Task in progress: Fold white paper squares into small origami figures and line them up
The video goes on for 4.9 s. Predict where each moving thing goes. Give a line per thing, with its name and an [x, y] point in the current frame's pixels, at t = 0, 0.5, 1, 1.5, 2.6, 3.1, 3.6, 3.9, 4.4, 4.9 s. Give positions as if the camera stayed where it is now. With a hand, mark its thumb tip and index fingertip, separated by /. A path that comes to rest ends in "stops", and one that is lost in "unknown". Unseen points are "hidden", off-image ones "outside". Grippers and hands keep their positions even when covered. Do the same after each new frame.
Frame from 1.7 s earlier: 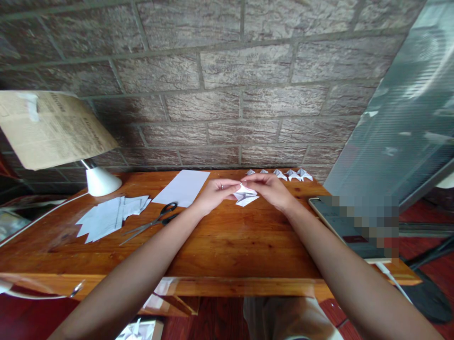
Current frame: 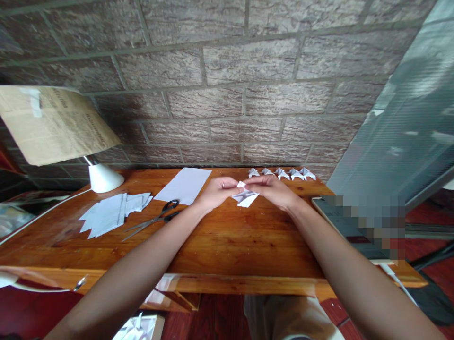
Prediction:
white folded origami paper: [245, 195] [242, 193] [240, 188] [239, 183] [239, 185] [239, 186] [239, 187] [241, 189] [240, 188] [243, 181]
left hand: [245, 189]/[243, 188] [245, 189]/[244, 188] [237, 177]/[235, 176] [238, 178]/[238, 176] [238, 176]/[238, 174] [239, 177]/[238, 176] [239, 177]/[237, 175] [241, 179]/[239, 178] [240, 177]/[240, 176] [243, 181]/[241, 173]
right hand: [245, 188]/[241, 184] [244, 185]/[242, 187] [245, 187]/[242, 176] [242, 183]/[242, 183] [243, 177]/[242, 184] [242, 180]/[238, 176] [241, 181]/[238, 177] [244, 177]/[240, 181] [243, 180]/[244, 179] [244, 180]/[242, 173]

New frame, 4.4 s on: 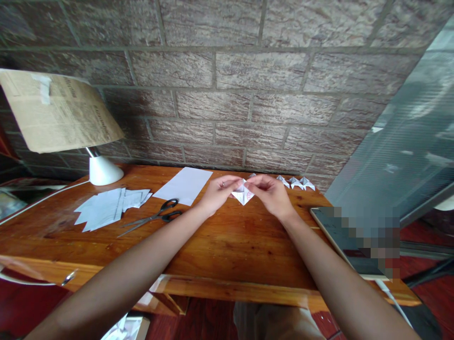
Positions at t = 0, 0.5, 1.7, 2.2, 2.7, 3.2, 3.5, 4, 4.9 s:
left hand: [243, 181]/[243, 181] [246, 186]/[244, 178] [242, 182]/[238, 178] [239, 181]/[240, 178] [240, 183]/[241, 177] [244, 185]/[238, 190] [243, 183]/[240, 182] [242, 187]/[241, 182] [242, 185]/[241, 176]
right hand: [246, 185]/[247, 184] [247, 185]/[245, 178] [246, 186]/[242, 182] [246, 186]/[242, 181] [242, 188]/[240, 195] [241, 193]/[242, 202] [242, 190]/[240, 195] [250, 185]/[250, 184] [248, 186]/[245, 181]

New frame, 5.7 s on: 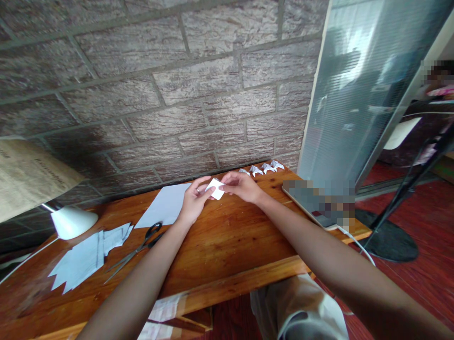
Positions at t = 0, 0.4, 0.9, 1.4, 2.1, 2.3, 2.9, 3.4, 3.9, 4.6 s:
left hand: [215, 188]/[211, 177] [217, 189]/[207, 173] [215, 187]/[213, 181] stops
right hand: [219, 189]/[222, 185] [218, 189]/[219, 187] [218, 187]/[221, 186] [218, 185]/[216, 183] [218, 191]/[212, 190] [216, 194]/[210, 194] [213, 197]/[207, 194] [214, 196]/[208, 191] [214, 196]/[209, 192] [213, 194]/[211, 188]

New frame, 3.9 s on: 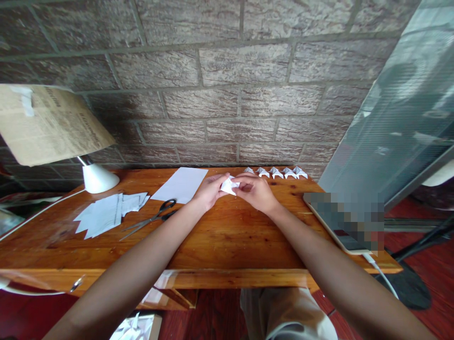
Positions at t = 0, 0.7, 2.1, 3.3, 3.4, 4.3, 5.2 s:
left hand: [231, 173]/[232, 177] [234, 175]/[234, 176] [235, 178]/[238, 177] stops
right hand: [233, 188]/[229, 182] [234, 186]/[232, 179] [238, 187]/[237, 181] [239, 183]/[240, 184] [240, 182]/[240, 183] [240, 185]/[239, 183] [240, 187]/[238, 180]

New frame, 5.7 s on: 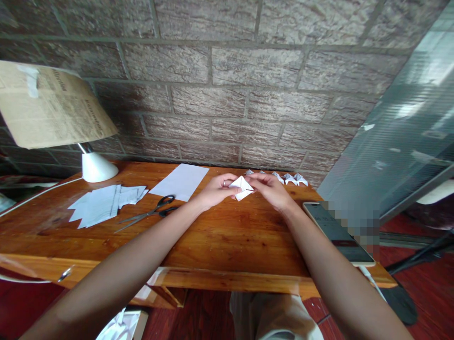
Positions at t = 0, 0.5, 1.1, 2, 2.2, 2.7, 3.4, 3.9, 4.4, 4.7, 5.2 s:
white folded origami paper: [242, 188] [242, 190] [240, 187] [234, 185] [235, 185] [236, 187] [238, 185] [238, 183] [238, 184] [238, 184] [240, 178]
left hand: [244, 190]/[243, 182] [246, 191]/[245, 191] [243, 190]/[240, 178] [239, 180]/[238, 175] [240, 181]/[238, 176] [242, 184]/[241, 180] [243, 186]/[239, 173] [239, 183]/[238, 171] [240, 184]/[239, 172] [241, 184]/[239, 172] [243, 188]/[241, 171]

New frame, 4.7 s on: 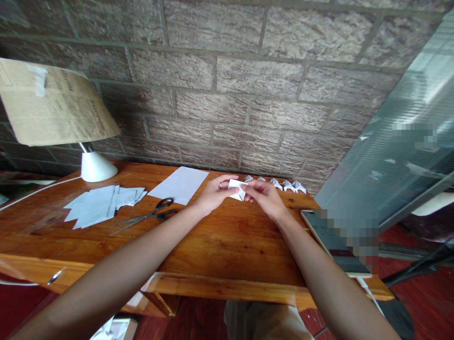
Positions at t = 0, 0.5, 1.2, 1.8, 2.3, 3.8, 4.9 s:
white folded origami paper: [238, 190] [240, 184] [238, 181] [236, 181] [234, 181] [239, 185] [239, 185]
left hand: [241, 190]/[239, 178] [243, 194]/[241, 177] [238, 184]/[237, 179] [238, 183]/[237, 182] [237, 182]/[236, 179] [240, 188]/[239, 186] [242, 191]/[240, 186]

